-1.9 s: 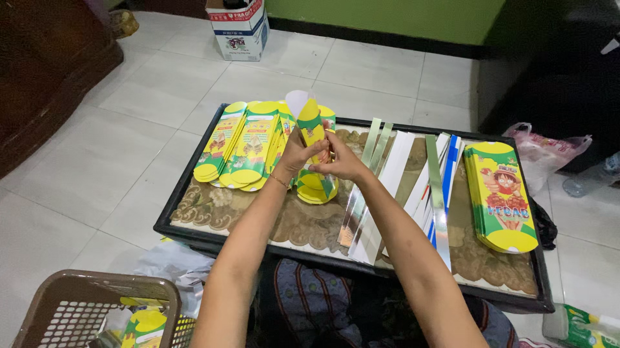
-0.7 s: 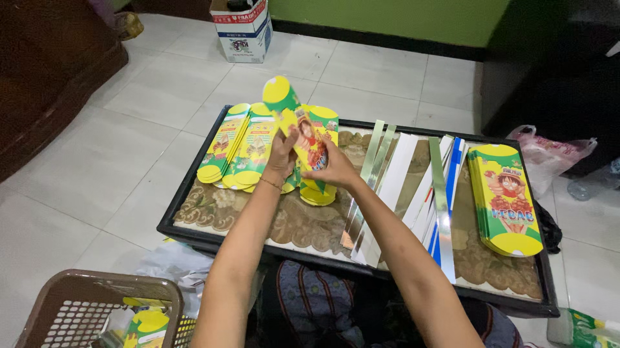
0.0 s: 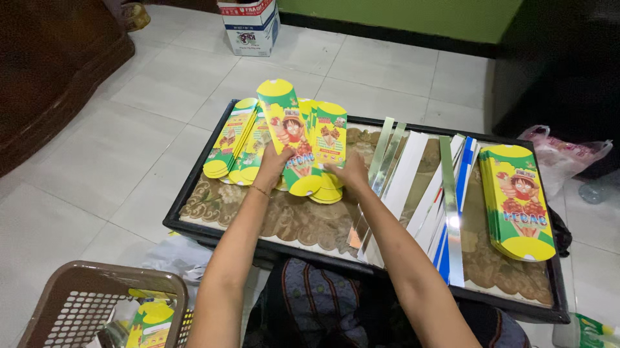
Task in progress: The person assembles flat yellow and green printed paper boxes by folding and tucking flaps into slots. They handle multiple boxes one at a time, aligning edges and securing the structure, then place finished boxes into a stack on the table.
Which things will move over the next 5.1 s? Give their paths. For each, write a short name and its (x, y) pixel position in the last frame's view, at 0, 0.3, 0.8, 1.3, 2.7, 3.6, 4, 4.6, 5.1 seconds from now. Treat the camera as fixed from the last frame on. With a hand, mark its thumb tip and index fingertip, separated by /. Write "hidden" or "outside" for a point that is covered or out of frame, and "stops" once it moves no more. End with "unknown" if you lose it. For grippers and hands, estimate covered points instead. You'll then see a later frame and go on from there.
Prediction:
stack of yellow and green printed boxes: (291, 137) (293, 153) (292, 143) (287, 131) (284, 142) (289, 153) (286, 141) stops
flat yellow and green printed box: (329, 148) (329, 149) (312, 148) (299, 131) hidden hidden hidden hidden hidden
flat yellow and green printed box: hidden hidden (329, 149) (329, 149) (327, 150) (305, 146) (296, 138) (296, 131) hidden
left hand: (293, 151)/(291, 140) (292, 162)/(286, 147) (291, 151)/(286, 135) (287, 136)/(286, 128) (285, 150)/(280, 141) (288, 157)/(284, 149) (280, 145)/(281, 139) (280, 143)/(277, 131) (288, 149)/(283, 137)
right hand: (325, 169)/(335, 159) (325, 176)/(349, 160) (320, 162)/(316, 146) (301, 166)/(297, 148) (318, 163)/(343, 151) (311, 159)/(313, 144) (290, 168)/(289, 146) (297, 151)/(316, 122) (298, 155)/(302, 129)

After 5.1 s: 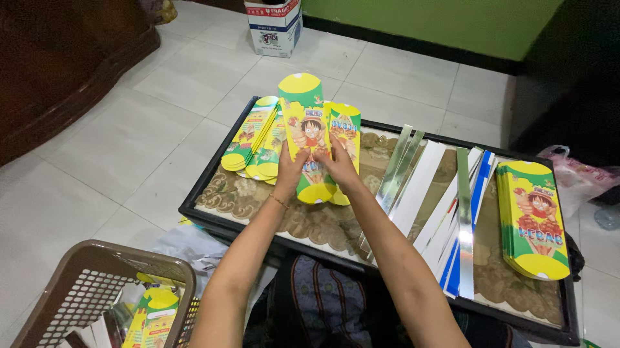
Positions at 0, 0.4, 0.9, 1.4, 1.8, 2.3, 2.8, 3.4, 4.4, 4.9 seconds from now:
stack of yellow and green printed boxes: (308, 138) (300, 146) (302, 152) (304, 155) (306, 155) (310, 157) (288, 134) (314, 139) (345, 134) (346, 140)
flat yellow and green printed box: (346, 150) (341, 150) (342, 142) (340, 115) (336, 113) (325, 146) (301, 120) (376, 100) (350, 133) (347, 140)
left hand: (308, 150)/(303, 138) (300, 154)/(294, 141) (301, 158)/(297, 147) (300, 157)/(298, 147) (300, 155)/(300, 145) (309, 156)/(306, 145) (292, 138)/(273, 131) (314, 145)/(307, 133) (330, 130)/(334, 123) (336, 143)/(339, 135)
right hand: (316, 156)/(322, 131) (331, 171)/(361, 157) (347, 162)/(357, 153) (359, 148)/(362, 141) (361, 146)/(362, 137) (357, 155)/(355, 146) (338, 148)/(335, 154) (400, 108)/(396, 103) (366, 115)/(359, 115) (361, 119)/(355, 124)

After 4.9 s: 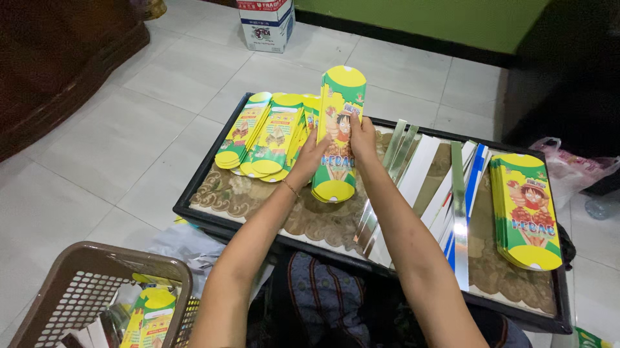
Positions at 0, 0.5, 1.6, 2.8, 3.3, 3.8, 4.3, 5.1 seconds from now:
stack of yellow and green printed boxes: (339, 134) (304, 134) (302, 154) (322, 146) (328, 145) (322, 144) (295, 151) (298, 158)
flat yellow and green printed box: (340, 134) (304, 134) (302, 154) hidden hidden hidden hidden hidden
flat yellow and green printed box: hidden (337, 146) (320, 127) (330, 145) (330, 145) (322, 144) (295, 151) (298, 159)
flat yellow and green printed box: hidden hidden (340, 157) (340, 157) (340, 157) (340, 157) (334, 155) (348, 129)
left hand: (329, 137)/(332, 129) (298, 139)/(296, 128) (289, 147)/(295, 141) (315, 154)/(312, 142) (319, 154)/(323, 145) (316, 154)/(315, 144) (292, 154)/(289, 145) (292, 156)/(292, 151)
right hand: (354, 113)/(348, 119) (343, 145)/(361, 142) (356, 139)/(355, 134) (342, 139)/(340, 129) (341, 138)/(339, 131) (339, 139)/(338, 131) (327, 169)/(356, 148) (358, 142)/(359, 137)

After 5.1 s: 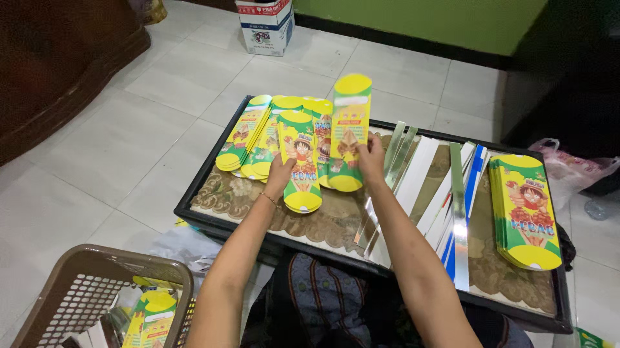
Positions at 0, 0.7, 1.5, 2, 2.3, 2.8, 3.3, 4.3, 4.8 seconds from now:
stack of yellow and green printed boxes: (299, 161) (308, 161) (331, 153) (361, 152) (389, 156) (470, 177) (516, 205) (506, 208) (505, 209)
flat yellow and green printed box: (349, 132) (332, 160) (332, 153) (363, 153) (392, 157) (475, 178) (522, 206) (510, 209) (509, 209)
left hand: (294, 159)/(294, 154) (305, 156)/(310, 154) (327, 152)/(326, 147) (351, 149)/(354, 143) (383, 154)/(379, 148) (461, 176)/(460, 157) (506, 209)/(500, 202) (498, 207)/(474, 181) (499, 209)/(477, 181)
right hand: (359, 145)/(360, 140) (353, 153)/(351, 154) (355, 146)/(361, 131) (370, 152)/(374, 140) (396, 156)/(403, 149) (477, 177)/(483, 166) (526, 204)/(533, 200) (524, 204)/(527, 191) (524, 206)/(517, 196)

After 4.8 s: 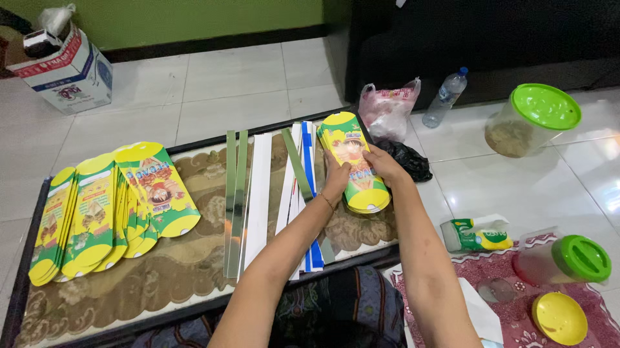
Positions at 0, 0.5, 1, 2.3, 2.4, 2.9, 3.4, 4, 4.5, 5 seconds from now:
left hand: (348, 164)/(325, 148) (346, 152)/(323, 137) (337, 143)/(321, 131) (327, 156)/(314, 145) (312, 155)/(306, 140) (266, 177)/(258, 165) (259, 194)/(240, 180) (295, 192)/(298, 183) (310, 185)/(311, 177) (310, 173)/(312, 177)
right hand: (363, 152)/(357, 146) (358, 147)/(354, 134) (349, 139)/(353, 124) (358, 140)/(370, 125) (345, 141)/(356, 126) (301, 191)/(319, 169) (305, 191)/(324, 174) (307, 188)/(321, 181) (311, 180)/(322, 176) (315, 173)/(317, 170)

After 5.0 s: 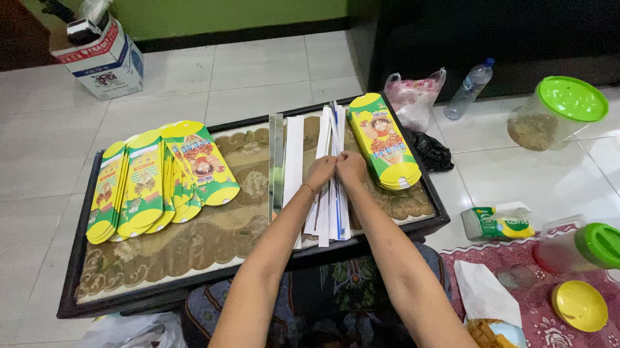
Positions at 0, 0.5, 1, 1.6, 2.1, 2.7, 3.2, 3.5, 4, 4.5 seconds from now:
bundle of white, blue and silver strips: (332, 171) (332, 172) (330, 173) (326, 174) (322, 172) (319, 173) stops
left hand: (334, 156)/(336, 161) (329, 164)/(326, 169) (329, 169)/(323, 162) (328, 169)/(322, 160) (315, 160)/(309, 152) (308, 167)/(299, 162) (300, 164)/(283, 157) (289, 164)/(269, 159) (296, 171)/(285, 164) (291, 173)/(284, 164)
right hand: (340, 156)/(341, 154) (340, 165)/(350, 157) (332, 167)/(341, 158) (334, 158)/(329, 157) (343, 159)/(345, 153) (330, 170)/(339, 152) (329, 165)/(339, 152) (329, 158)/(345, 147) (329, 164)/(340, 152) (329, 154)/(332, 148)

